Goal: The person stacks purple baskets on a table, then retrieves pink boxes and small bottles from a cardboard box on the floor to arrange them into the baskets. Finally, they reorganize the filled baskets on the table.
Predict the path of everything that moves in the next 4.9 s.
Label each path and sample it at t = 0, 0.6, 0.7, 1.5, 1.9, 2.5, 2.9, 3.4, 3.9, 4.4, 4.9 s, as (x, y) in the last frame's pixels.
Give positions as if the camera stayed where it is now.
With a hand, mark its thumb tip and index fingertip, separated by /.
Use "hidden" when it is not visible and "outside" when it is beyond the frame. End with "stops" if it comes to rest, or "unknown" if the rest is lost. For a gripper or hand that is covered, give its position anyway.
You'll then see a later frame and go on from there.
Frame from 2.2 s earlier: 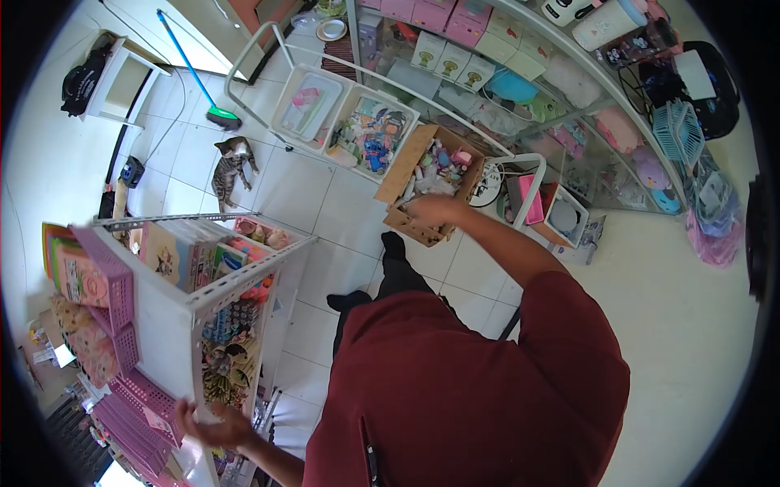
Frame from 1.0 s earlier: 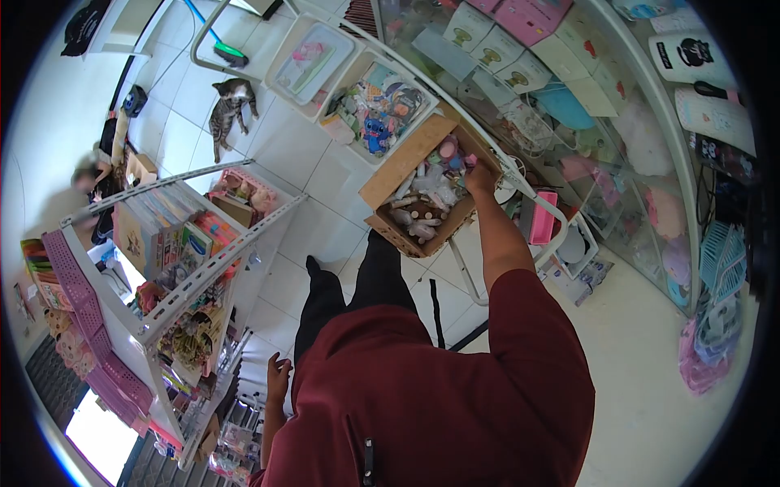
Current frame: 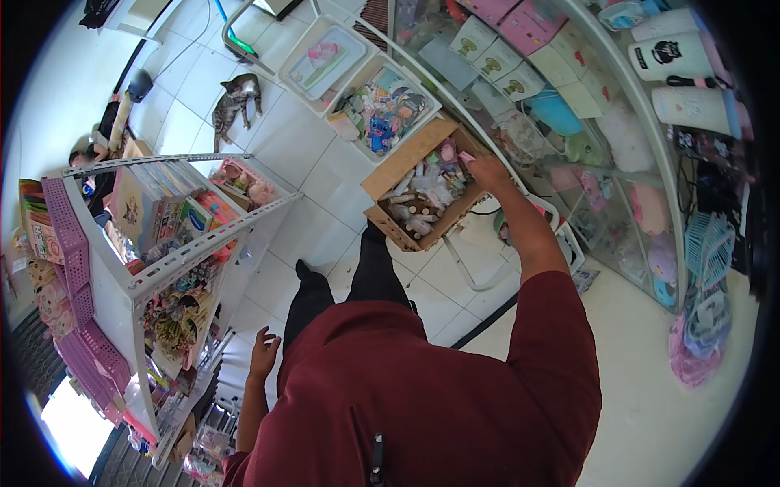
small pink box: (467, 158) (214, 337) (175, 363) (89, 358) (90, 351) (80, 350) (65, 317) (65, 308) stops
purple basket of pink boxes: (98, 352) (98, 352) (98, 352) (98, 352) (94, 353) (85, 342) (71, 318) stops
purple perforated basket: (83, 367) (83, 367) (83, 367) (83, 367) (83, 367) (83, 367) (83, 367) (83, 367) (83, 367) (83, 371) (67, 400)
left hand: (278, 338)/(267, 326) (231, 313)/(240, 296) (191, 339)/(198, 326) (122, 385)/(100, 378) (125, 384)/(101, 379) (113, 373)/(92, 360) (92, 345)/(76, 332) (92, 343)/(77, 329) (102, 400)/(95, 396) (101, 400)/(97, 396) (80, 431)/(77, 430)
right hand: (477, 172)/(474, 169) (254, 303)/(246, 280) (211, 336)/(192, 311) (94, 361)/(81, 346) (93, 358)/(91, 349) (108, 380)/(98, 374) (82, 303)/(69, 292) (83, 296)/(74, 284) (82, 302)/(76, 293) (107, 396)/(95, 394) (108, 401)/(91, 396)

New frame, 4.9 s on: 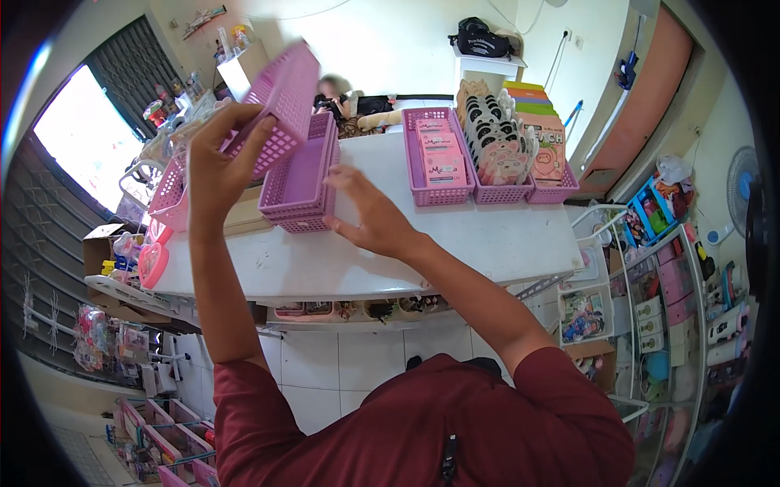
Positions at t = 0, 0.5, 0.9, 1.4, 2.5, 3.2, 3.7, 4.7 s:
purple perforated basket: (275, 110) (396, 242) (433, 259) (459, 244) (473, 241) stops
small clear bottle with gold cap: hidden hidden hidden hidden hidden (593, 386) (596, 362) (551, 359)
left hand: (269, 126)/(266, 117) (486, 323)/(489, 292) (400, 282)/(379, 224) (427, 278)/(386, 211) (525, 358)/(519, 356) (500, 376)/(492, 370) (601, 365)/(606, 352) (556, 368)/(551, 362)
right hand: (330, 222)/(330, 183) (437, 320)/(461, 264) (500, 292)/(507, 255) (516, 283)/(523, 225) (567, 386)/(572, 394) (580, 388)/(579, 388) (594, 367)/(593, 371) (581, 386)/(583, 383)

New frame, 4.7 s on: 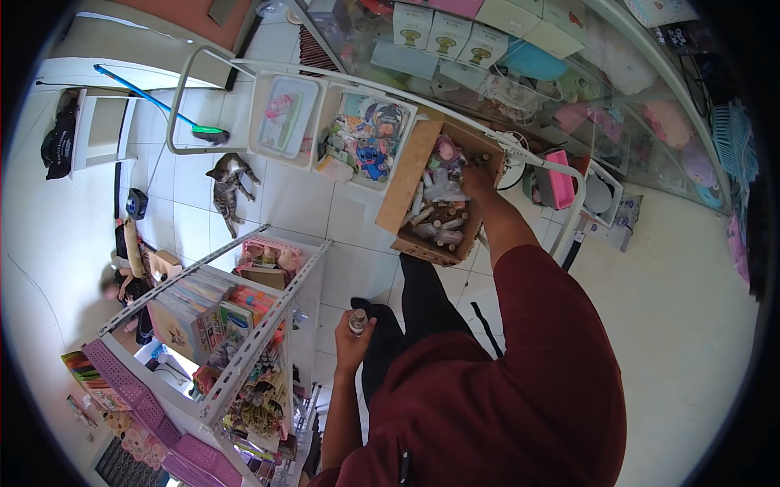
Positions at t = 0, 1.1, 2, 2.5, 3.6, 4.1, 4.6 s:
small clear bottle with gold cap: (357, 323) (298, 484) outside outside (205, 467) (196, 465) (196, 465)
small amber bottle with gold cap: hidden (338, 312) (195, 447) (184, 446) stops
left hand: (375, 318)/(364, 316) outside/(299, 477) outside outside (236, 480)/(196, 479) (234, 481)/(193, 478) (308, 426)/(292, 400)
right hand: (466, 183)/(465, 174) (349, 344)/(325, 314) (197, 461)/(190, 458) outside (208, 476)/(205, 471) (254, 482)/(233, 469) (443, 238)/(448, 226)

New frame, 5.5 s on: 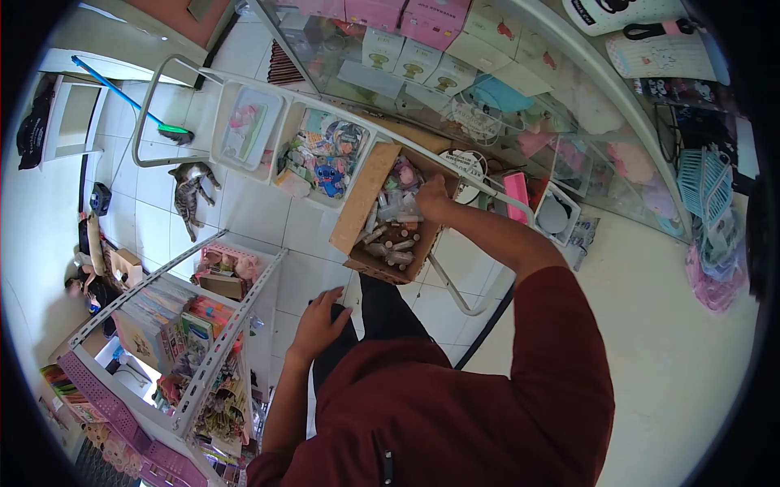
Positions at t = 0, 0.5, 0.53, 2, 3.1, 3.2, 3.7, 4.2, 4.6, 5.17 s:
small bottle with dark label: hidden (344, 282) (339, 286) (327, 312) outside outside outside outside outside outside
small pink bottle with gold cap: hidden hidden hidden (388, 221) outside outside outside (164, 469) stops
left hand: (349, 312)/(341, 289) (358, 285)/(349, 276) (354, 288)/(345, 279) (346, 310)/(335, 308) outside outside outside outside outside (203, 486)/(184, 486)
right hand: (432, 202)/(434, 197) (411, 218)/(420, 203) (410, 212)/(419, 195) (391, 241)/(398, 230) outside outside (174, 472)/(167, 470) outside outside (185, 482)/(184, 479)

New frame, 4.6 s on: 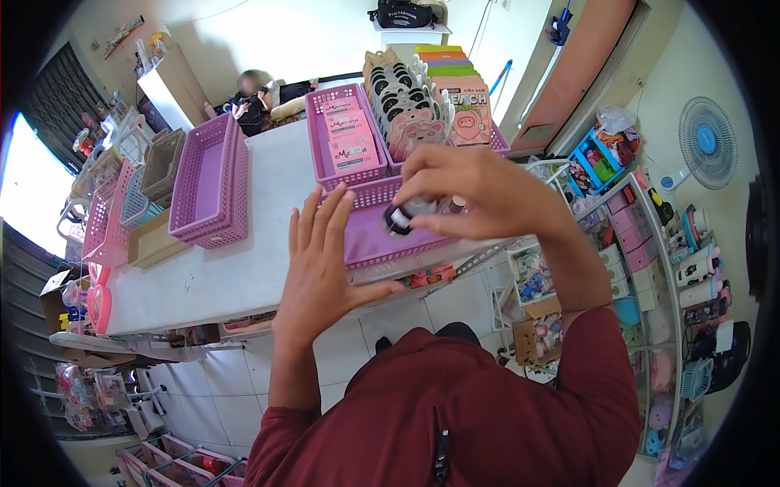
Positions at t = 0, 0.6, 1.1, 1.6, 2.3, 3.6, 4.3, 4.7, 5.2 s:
small bottle with dark label: (407, 215) (426, 229) (433, 222) stops
left hand: (398, 280)/(361, 210) (367, 263)/(352, 223) (376, 266)/(354, 223) (456, 337)/(454, 333) (436, 364)/(424, 365) (507, 342)/(498, 335) (527, 322)/(520, 315) (521, 328)/(514, 323) (545, 320)/(538, 315)
right hand: (425, 225)/(412, 204) (441, 230)/(425, 229) (491, 190)/(477, 171) (482, 341)/(481, 341) (551, 335)/(549, 334) (558, 331)/(557, 332) (528, 346)/(524, 340) (520, 349)/(518, 343) (563, 329)/(562, 323)

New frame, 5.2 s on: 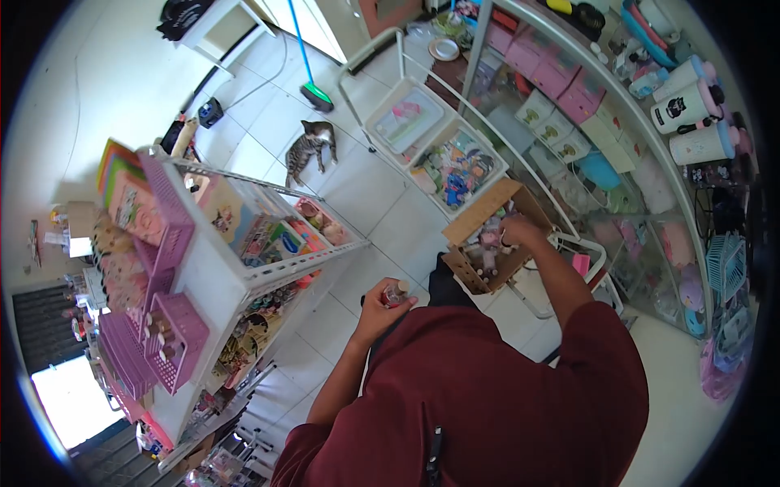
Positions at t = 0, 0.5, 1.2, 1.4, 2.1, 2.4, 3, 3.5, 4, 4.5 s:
small bottle with red label: (395, 293) (213, 439) (197, 404) (190, 412) (172, 363) (169, 365) (168, 356) (168, 356) hidden hidden
small bottle with black label: (507, 243) (214, 359) (168, 349) (159, 342) (159, 342) (159, 342) (159, 342) (159, 342) hidden hidden
left hand: (415, 299)/(405, 292) (232, 434)/(213, 427) (206, 405)/(195, 405) (196, 410)/(185, 410) (188, 383)/(147, 361) (184, 378)/(151, 360) (186, 379)/(149, 361) (312, 356)/(316, 337) (363, 336)/(356, 326) (391, 347)/(378, 339)
right hand: (505, 240)/(504, 230) (234, 369)/(204, 349) (165, 344)/(161, 344) (157, 396)/(146, 394) (170, 362)/(168, 362) (164, 367)/(163, 365) (154, 375)/(149, 365) (405, 326)/(409, 313) (516, 237)/(513, 229) (487, 278)/(487, 276)

